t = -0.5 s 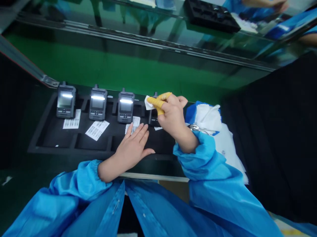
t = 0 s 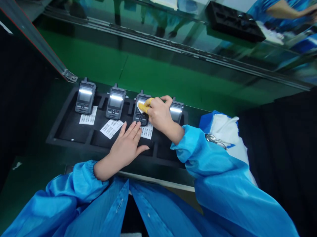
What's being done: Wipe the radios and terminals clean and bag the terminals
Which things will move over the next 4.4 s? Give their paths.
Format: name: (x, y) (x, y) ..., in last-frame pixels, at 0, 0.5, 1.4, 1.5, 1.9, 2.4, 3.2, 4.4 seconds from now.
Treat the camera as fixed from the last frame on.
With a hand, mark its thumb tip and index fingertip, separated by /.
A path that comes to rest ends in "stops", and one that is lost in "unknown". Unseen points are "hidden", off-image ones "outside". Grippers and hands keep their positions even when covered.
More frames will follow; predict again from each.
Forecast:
small white wipe: (140, 106) (138, 103) (116, 98) (116, 107) (114, 105) (92, 96) (83, 116) hidden
left hand: (148, 145)/(142, 129) (139, 144)/(135, 130) (120, 136)/(116, 124) (120, 136)/(116, 123) (110, 134)/(109, 125) (93, 127)/(90, 116) (85, 129)/(88, 125) (106, 162)/(99, 173)
right hand: (147, 109)/(141, 113) (145, 107)/(134, 107) (122, 100)/(118, 103) (121, 107)/(117, 110) (121, 107)/(110, 107) (96, 99)/(94, 101) (89, 118)/(88, 121) (252, 164)/(253, 157)

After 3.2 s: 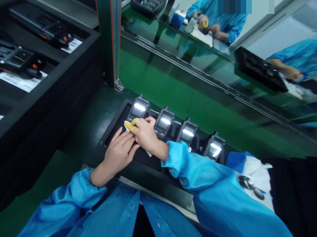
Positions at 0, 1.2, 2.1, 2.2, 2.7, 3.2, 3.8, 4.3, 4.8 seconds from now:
black handheld terminal: (214, 148) (214, 148) (214, 148) (214, 148) (214, 148) (211, 147) outside (273, 178) (277, 184)
white translucent bag: hidden (291, 234) outside outside (212, 203) (192, 194) (217, 219) (209, 227) (201, 218)
left hand: (137, 143)/(138, 139) (145, 180)/(136, 191) (175, 207)/(172, 213) (205, 213)/(201, 204) (213, 186)/(188, 161) (193, 178)/(171, 161) (206, 202)/(184, 183) (208, 208)/(183, 182) (201, 200)/(182, 180)
right hand: (132, 129)/(129, 131) (292, 223)/(290, 213) outside outside (216, 172)/(207, 162) (218, 126)/(215, 129) unknown

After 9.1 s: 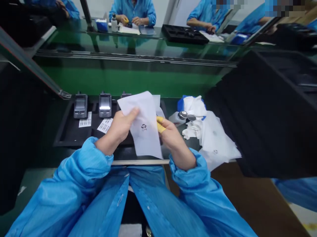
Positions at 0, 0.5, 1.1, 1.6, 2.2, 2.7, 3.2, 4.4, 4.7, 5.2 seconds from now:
black handheld terminal: (126, 95) (126, 95) (126, 95) (126, 95) (127, 102) (114, 95) (118, 106) hidden hidden hidden
white translucent bag: (143, 124) (120, 123) (113, 130) (95, 134) (98, 132) (106, 132) (115, 131) (153, 97) (132, 115) (130, 113)
white translucent bag: hidden hidden hidden hidden hidden hidden hidden hidden (235, 131) (217, 130)
left hand: (142, 106)/(140, 108) (118, 117)/(117, 116) (112, 124)/(113, 128) (93, 127)/(93, 131) (93, 127)/(95, 131) (106, 126)/(106, 130) (112, 124)/(112, 128) (147, 68)/(147, 77) (133, 89)/(131, 95) (129, 98)/(124, 83)
right hand: (154, 119)/(151, 117) (208, 137)/(212, 136) (139, 102)/(138, 95) (104, 100)/(107, 89) (125, 87)/(124, 87) (123, 65)/(121, 66) (115, 82)/(115, 87) unknown

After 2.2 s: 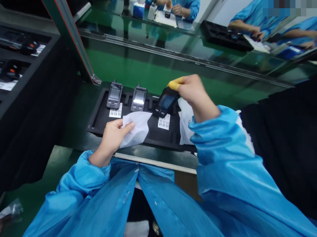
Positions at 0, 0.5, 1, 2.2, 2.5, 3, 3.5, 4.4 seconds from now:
black handheld terminal: (166, 102) (192, 97) (188, 110) hidden hidden hidden hidden hidden
white translucent bag: (136, 128) (146, 130) (155, 131) (243, 110) (167, 116) (163, 114) stops
white translucent bag: hidden hidden hidden hidden outside (251, 153) (296, 146) (120, 108)
left hand: (138, 123)/(132, 126) (155, 126)/(147, 128) (161, 125)/(154, 128) (261, 75)/(237, 84) (176, 88)/(171, 95) (172, 98)/(172, 80) (203, 125)/(190, 117) (116, 111)/(119, 121)
right hand: (169, 85)/(168, 85) (224, 65)/(221, 65) (195, 82)/(190, 87) unknown

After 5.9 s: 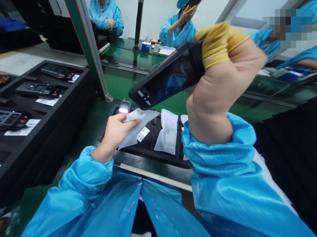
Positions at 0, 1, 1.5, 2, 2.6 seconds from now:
black handheld terminal: (168, 76) (193, 105) (203, 95) (190, 99) (179, 104)
white translucent bag: (136, 126) (167, 141) (159, 139) (150, 139) (153, 139)
left hand: (142, 120)/(136, 121) (181, 132)/(162, 140) (165, 125)/(158, 131) (164, 127)/(155, 123) (165, 125)/(156, 127)
right hand: (210, 17)/(198, 34) (255, 74)/(243, 73) (264, 61)/(243, 68) unknown

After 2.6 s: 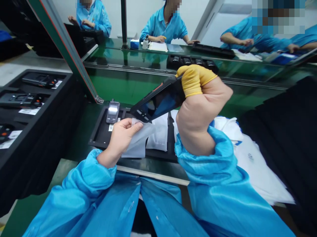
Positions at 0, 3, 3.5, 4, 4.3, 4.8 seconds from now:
white translucent bag: (138, 138) hidden (137, 123) stops
white translucent bag: hidden hidden (255, 158) (304, 157) (194, 133) (124, 130)
right hand: (188, 67)/(180, 64) (266, 128)/outside (254, 156)/(257, 156) (312, 149)/(309, 153) (213, 135)/(201, 131) (130, 119)/(135, 113)

